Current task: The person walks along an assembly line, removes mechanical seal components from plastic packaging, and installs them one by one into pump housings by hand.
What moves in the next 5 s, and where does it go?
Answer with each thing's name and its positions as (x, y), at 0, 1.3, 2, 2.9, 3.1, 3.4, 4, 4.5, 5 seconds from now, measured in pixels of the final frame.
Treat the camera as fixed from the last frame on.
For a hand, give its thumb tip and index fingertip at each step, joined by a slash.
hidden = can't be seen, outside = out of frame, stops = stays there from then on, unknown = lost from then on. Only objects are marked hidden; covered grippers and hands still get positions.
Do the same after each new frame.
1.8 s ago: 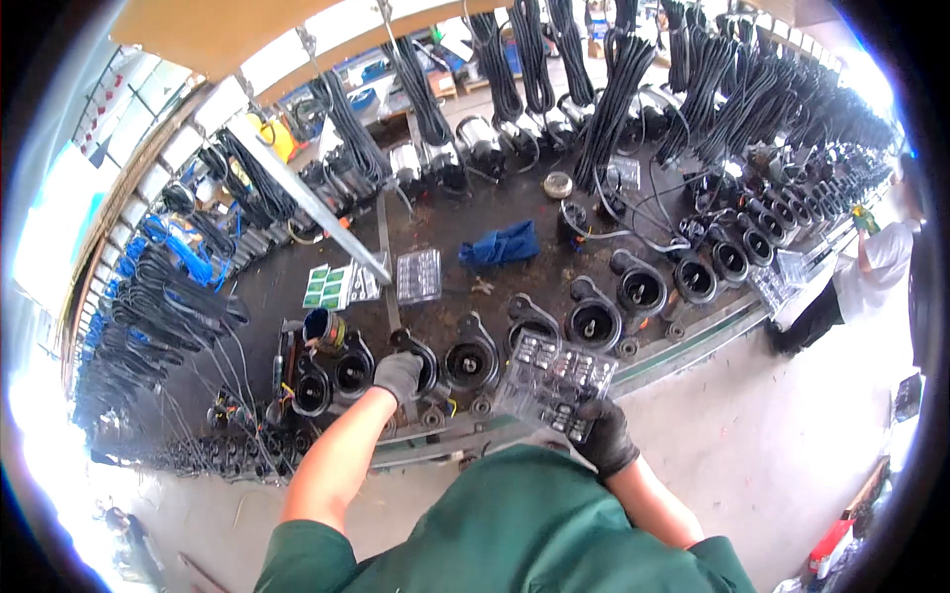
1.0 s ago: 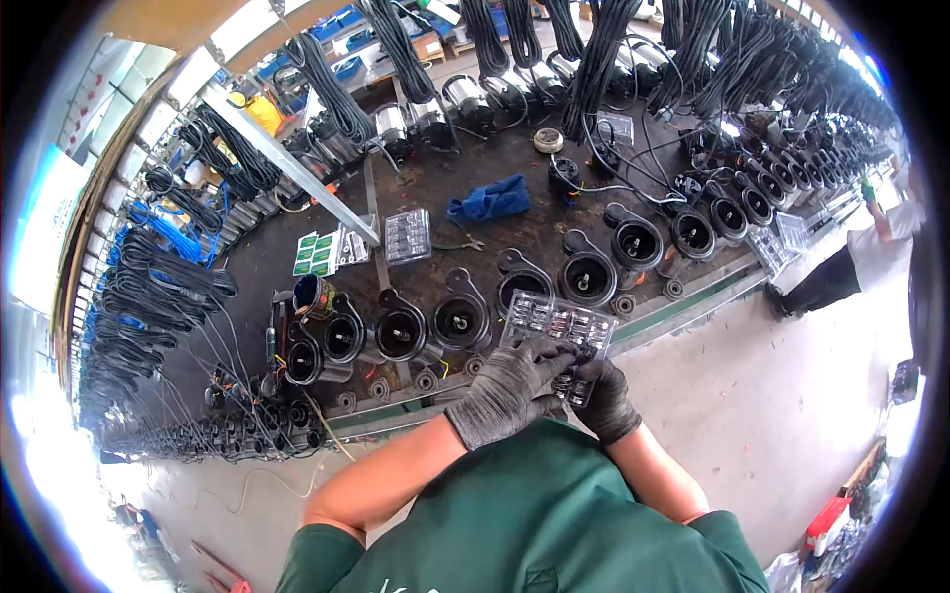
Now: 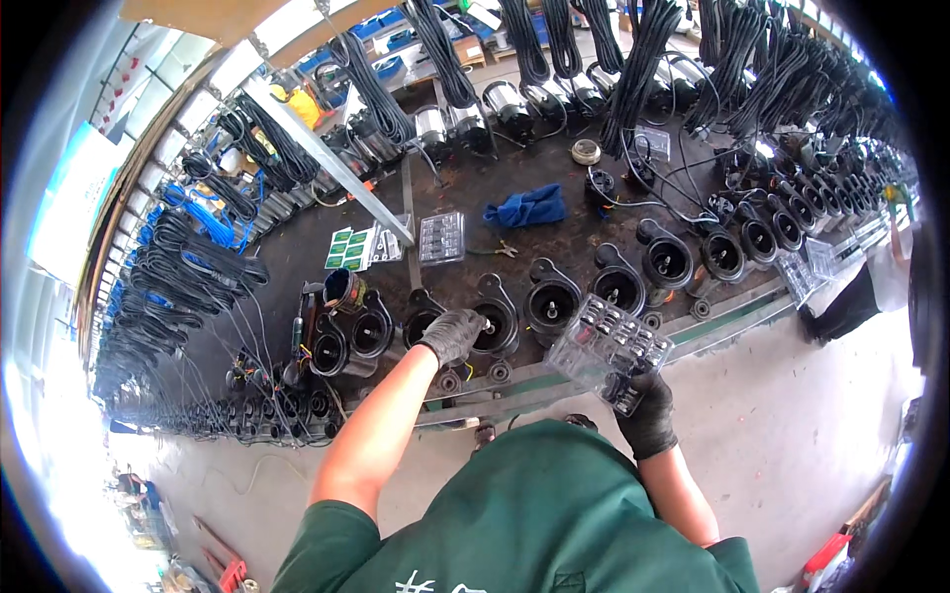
clear plastic tray of seals: (609, 350) (618, 349) (612, 346) (655, 294) (659, 263) (629, 261) stops
left hand: (468, 336)/(477, 324) (474, 330)/(478, 322) (483, 325)/(482, 324) (550, 318)/(540, 297) (575, 306)/(564, 282) (572, 306)/(558, 284) (672, 303)/(664, 265) (670, 301)/(669, 275) (669, 307)/(665, 279)
right hand: (638, 380)/(623, 359) (641, 376)/(627, 352) (636, 372)/(620, 353) (684, 321)/(664, 294) (683, 282)/(667, 264) (654, 274)/(638, 261) (662, 257)/(635, 263) (671, 245)/(640, 254) (663, 253)/(639, 258)

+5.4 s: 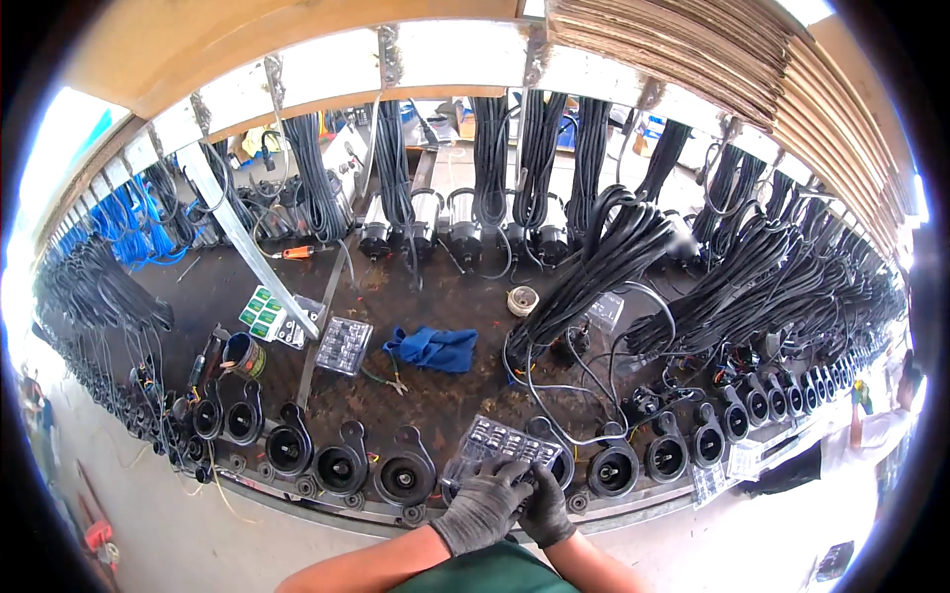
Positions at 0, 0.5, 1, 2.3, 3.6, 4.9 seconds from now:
clear plastic tray of seals: (502, 455) (497, 458) (490, 462) (487, 463) (485, 471) (556, 484)
left hand: (517, 517)/(528, 489) (514, 522)/(526, 491) (505, 519)/(518, 487) (514, 511)/(516, 491) (513, 520)/(521, 492) (382, 468)/(382, 459)
right hand: (542, 466)/(513, 460) (537, 467)/(509, 460) (529, 471)/(505, 462) (483, 510)/(500, 480) (518, 494)/(504, 479) (586, 505)/(573, 488)

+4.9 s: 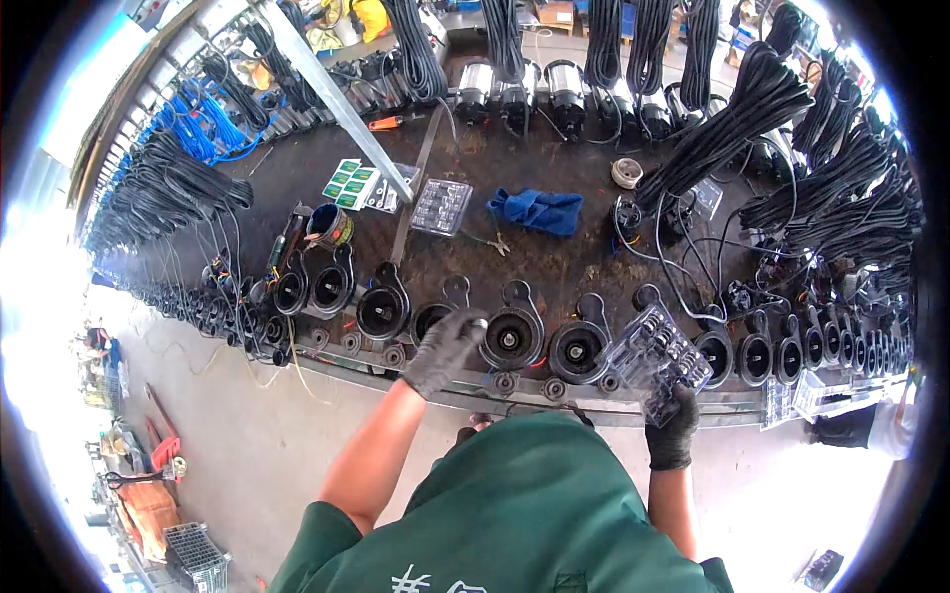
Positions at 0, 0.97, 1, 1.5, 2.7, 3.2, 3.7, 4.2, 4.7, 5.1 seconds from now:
clear plastic tray of seals: (655, 363) (658, 368) (658, 368) (656, 376) (644, 379) (645, 398) (653, 398) (659, 407) (656, 410) (667, 401)
small mechanical seal: (479, 325) hidden hidden hidden hidden (510, 342) (510, 342) (510, 342) (510, 342) hidden
small mechanical seal: hidden hidden hidden hidden hidden hidden hidden (636, 375) (633, 378) (582, 294)
left hand: (484, 329)/(483, 320) (503, 334)/(508, 330) (501, 334)/(506, 330) (494, 341)/(498, 332) (508, 343)/(510, 333) (622, 382)/(628, 341) (634, 388)/(643, 346) (636, 399)/(642, 359) (633, 399)/(640, 361) (594, 311)/(590, 301)
right hand: (681, 391)/(669, 371) (682, 399)/(675, 375) (681, 398)/(675, 372) (681, 405)/(673, 365) (680, 399)/(664, 362) (714, 398)/(673, 364) (715, 408)/(676, 361) (722, 413)/(684, 364) (719, 410)/(681, 367) (728, 418)/(691, 368)

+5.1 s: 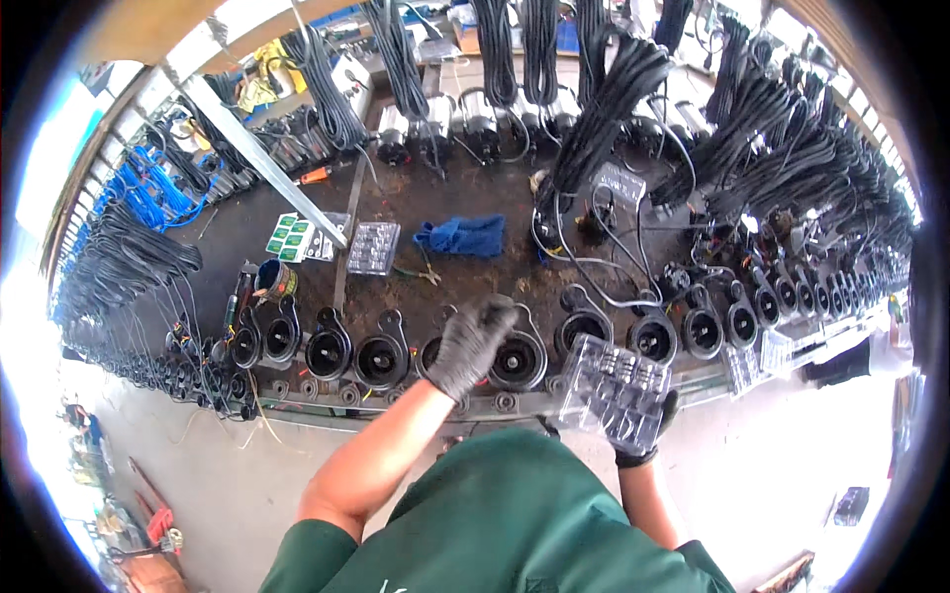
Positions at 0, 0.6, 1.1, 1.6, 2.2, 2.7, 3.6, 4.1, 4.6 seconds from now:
clear plastic tray of seals: (612, 391) (638, 395) (637, 389) (641, 382) (615, 376) (622, 390) (655, 401) (691, 387) (708, 379)
small mechanical seal: (502, 307) (508, 358) hidden hidden hidden hidden hidden hidden hidden
small mechanical seal: hidden hidden hidden hidden hidden (617, 354) (587, 341) (576, 337) hidden
left hand: (515, 320)/(512, 311) (517, 361)/(514, 357) (508, 357)/(510, 355) (506, 360)/(509, 355) (505, 363)/(507, 361) (600, 374)/(614, 339) (580, 328)/(583, 319) (564, 336)/(564, 333) (553, 345)/(558, 333)
right hand: (679, 394)/(630, 356) (696, 401)/(657, 360) (697, 397)/(659, 356) (695, 389)/(658, 349) (670, 386)/(635, 352) (669, 397)/(629, 355) (698, 413)/(673, 380) (733, 393)/(708, 364) (745, 385)/(722, 357)

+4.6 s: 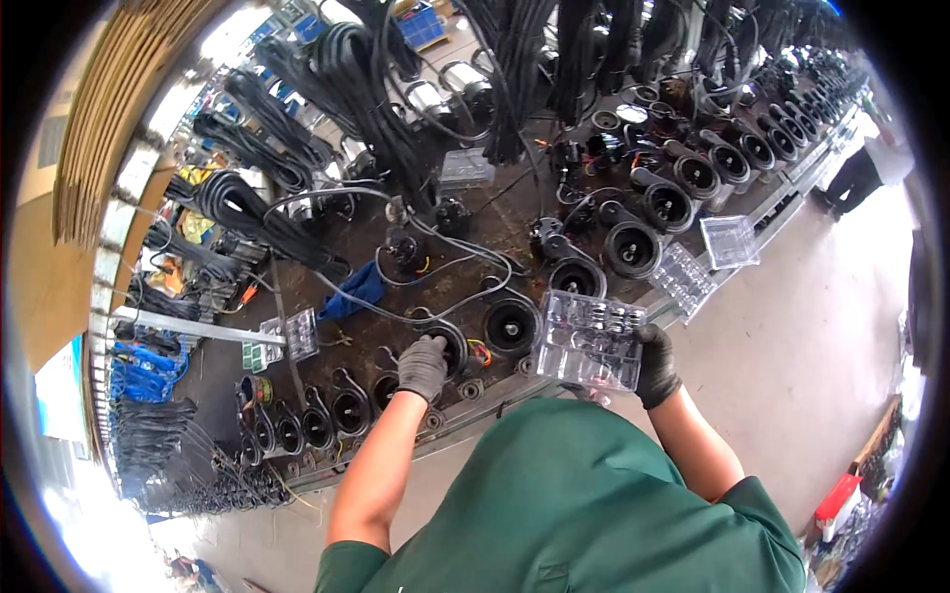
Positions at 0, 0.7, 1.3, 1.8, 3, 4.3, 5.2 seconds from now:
clear plastic tray of seals: (589, 341) (588, 331) (570, 341) (577, 349) (635, 315) (643, 308) (622, 324)
small mechanical seal: hidden hidden hidden (549, 319) (505, 321) hidden (520, 323)
left hand: (440, 360)/(442, 346) (436, 357)/(439, 353) (555, 343)/(558, 303) (565, 332)/(559, 306) (499, 320)/(501, 307) (513, 329)/(512, 328) (632, 325)/(639, 284)
right hand: (643, 330)/(607, 303) (638, 325)/(604, 304) (613, 327)/(577, 305) (618, 331)/(588, 308) (682, 318)/(656, 295) (690, 307)/(665, 290) (655, 320)/(635, 295)

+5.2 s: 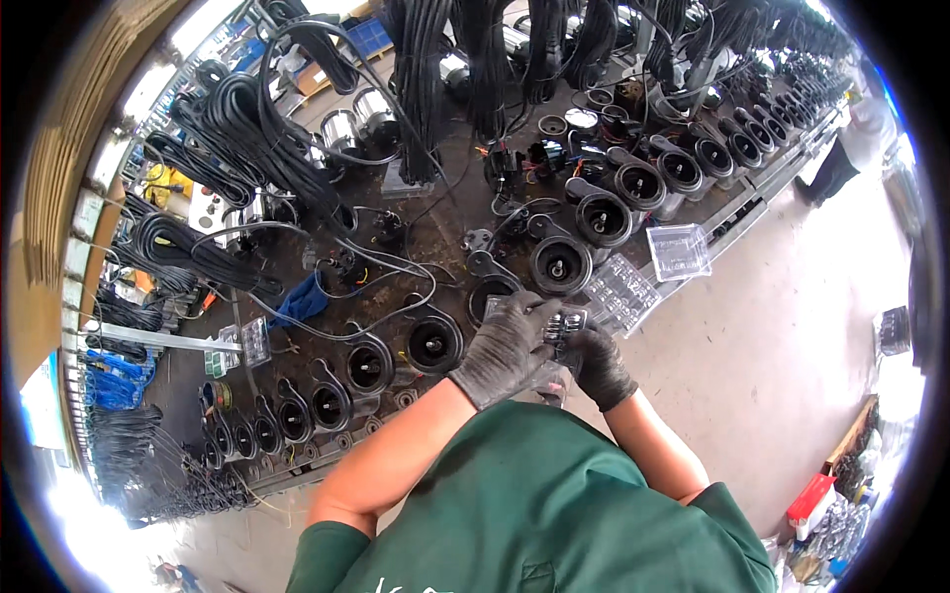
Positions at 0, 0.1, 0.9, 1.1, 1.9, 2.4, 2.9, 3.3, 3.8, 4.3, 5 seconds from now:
clear plastic tray of seals: (540, 344) (547, 344) (619, 327) (615, 335) (627, 348) (624, 362) (608, 369) (579, 361) (577, 350) (627, 309) (688, 287)
small mechanical seal: (554, 325) (558, 322) (493, 305) (484, 305) hidden hidden hidden hidden (495, 306) hidden hidden
small mechanical seal: hidden hidden (660, 315) (654, 321) (666, 338) (668, 347) (653, 353) (625, 345) (609, 337) (561, 269) (540, 269)
left hand: (548, 346)/(555, 305) (551, 348)/(560, 305) (496, 303)/(492, 299) (483, 298)/(479, 297) (487, 310)/(485, 296) (498, 302)/(490, 298) (495, 300)/(497, 301) (523, 304)/(524, 282) (601, 355)/(616, 317) (566, 287)/(560, 257) (538, 282)/(536, 260)
right hand: (575, 340)/(556, 314) (578, 338)/(560, 310) (659, 328)/(649, 310) (653, 335)/(646, 317) (663, 352)/(658, 335) (666, 359)/(659, 341) (650, 369)/(646, 352) (627, 357)/(615, 347) (630, 337)/(605, 327) (671, 290)/(657, 289) (721, 273)/(713, 275)

